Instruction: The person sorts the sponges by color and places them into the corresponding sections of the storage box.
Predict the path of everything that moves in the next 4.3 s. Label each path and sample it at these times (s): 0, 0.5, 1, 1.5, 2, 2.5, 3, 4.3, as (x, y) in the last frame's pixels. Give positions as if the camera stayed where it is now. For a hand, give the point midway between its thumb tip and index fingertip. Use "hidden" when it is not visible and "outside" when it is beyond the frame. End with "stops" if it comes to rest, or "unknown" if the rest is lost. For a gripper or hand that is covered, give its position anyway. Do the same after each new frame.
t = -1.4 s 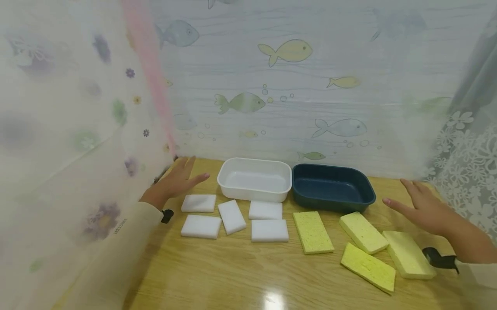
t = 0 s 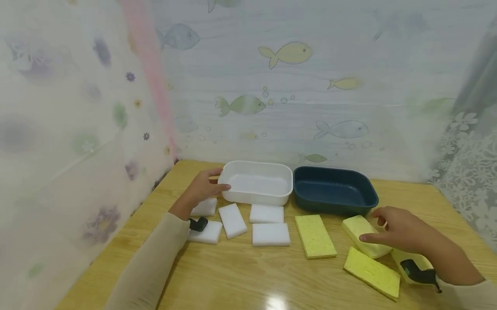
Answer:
thick pale yellow sponge: (366, 236) (364, 236) (361, 234) (353, 228) (339, 214) (314, 199) (296, 185) (274, 177)
right hand: (363, 227) (360, 233) (358, 233) (349, 227) (336, 214) (313, 199) (294, 185) (271, 177)

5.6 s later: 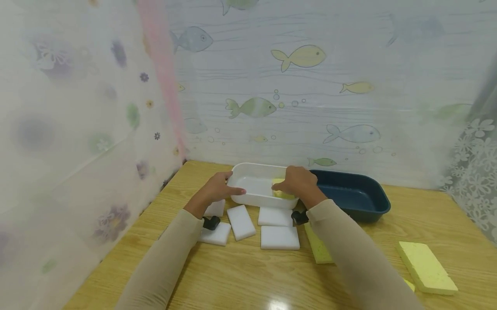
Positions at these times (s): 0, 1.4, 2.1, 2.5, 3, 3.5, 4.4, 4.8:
right hand: (278, 187) (306, 198) (318, 225) (323, 234) (324, 238) (324, 241) (322, 240) (321, 236)

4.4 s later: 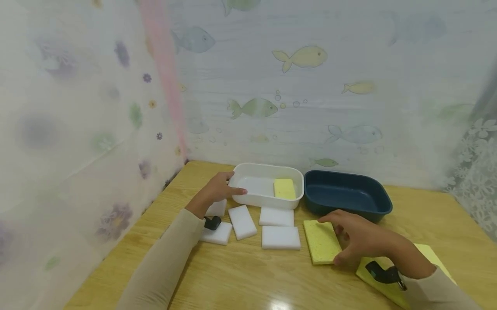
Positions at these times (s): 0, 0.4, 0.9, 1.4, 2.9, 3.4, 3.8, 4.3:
textured yellow sponge: (323, 242) (323, 236) (316, 227) (305, 211) (285, 181) (286, 184) stops
right hand: (323, 240) (322, 235) (317, 227) (305, 212) (283, 180) (284, 182) (284, 185) (283, 187)

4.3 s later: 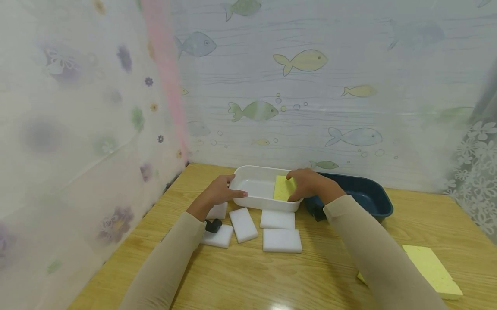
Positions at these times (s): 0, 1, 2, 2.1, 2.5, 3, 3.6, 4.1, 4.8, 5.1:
thick pale yellow sponge: (431, 271) (431, 271) (431, 271) (431, 271) (431, 271) (419, 268) (395, 256) (373, 238) (369, 244) (369, 243)
thin bright yellow sponge: (362, 277) (362, 277) (362, 277) (362, 277) (362, 277) (383, 279) (365, 275) (339, 274) stops
right hand: (284, 189) (293, 189) (335, 219) (341, 222) (368, 240) (388, 250) (376, 239) (364, 233) (381, 242) (379, 244)

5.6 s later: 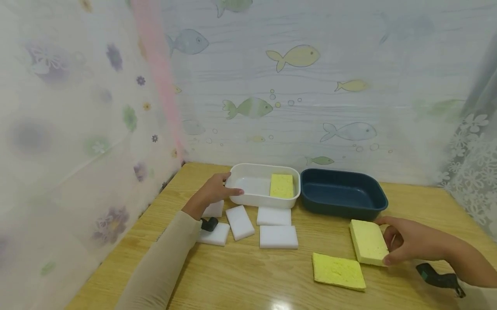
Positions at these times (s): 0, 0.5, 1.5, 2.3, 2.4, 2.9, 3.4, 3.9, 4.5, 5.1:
thick pale yellow sponge: (369, 242) (367, 233) (331, 194) (291, 173) (288, 173) (275, 170) (265, 171) (260, 174) (256, 180) (256, 181)
right hand: (376, 237) (373, 228) (336, 196) (295, 175) (291, 174) (279, 170) (269, 171) (264, 173) (261, 180) (261, 183)

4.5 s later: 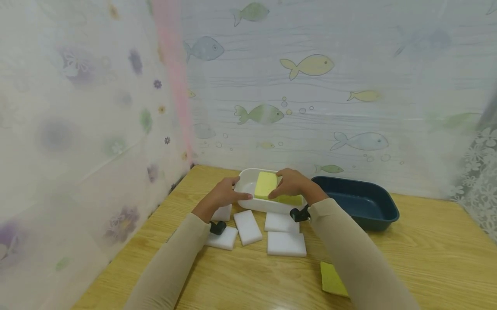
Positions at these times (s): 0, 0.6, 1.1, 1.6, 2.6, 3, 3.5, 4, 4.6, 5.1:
thin bright yellow sponge: (333, 281) (333, 281) (333, 281) (333, 281) (333, 281) (333, 281) (333, 281) (367, 281) (356, 266) (349, 258)
right hand: (270, 185) (270, 189) (270, 191) (271, 187) (301, 205) (322, 228) (342, 245) (342, 261) (337, 251) (336, 248)

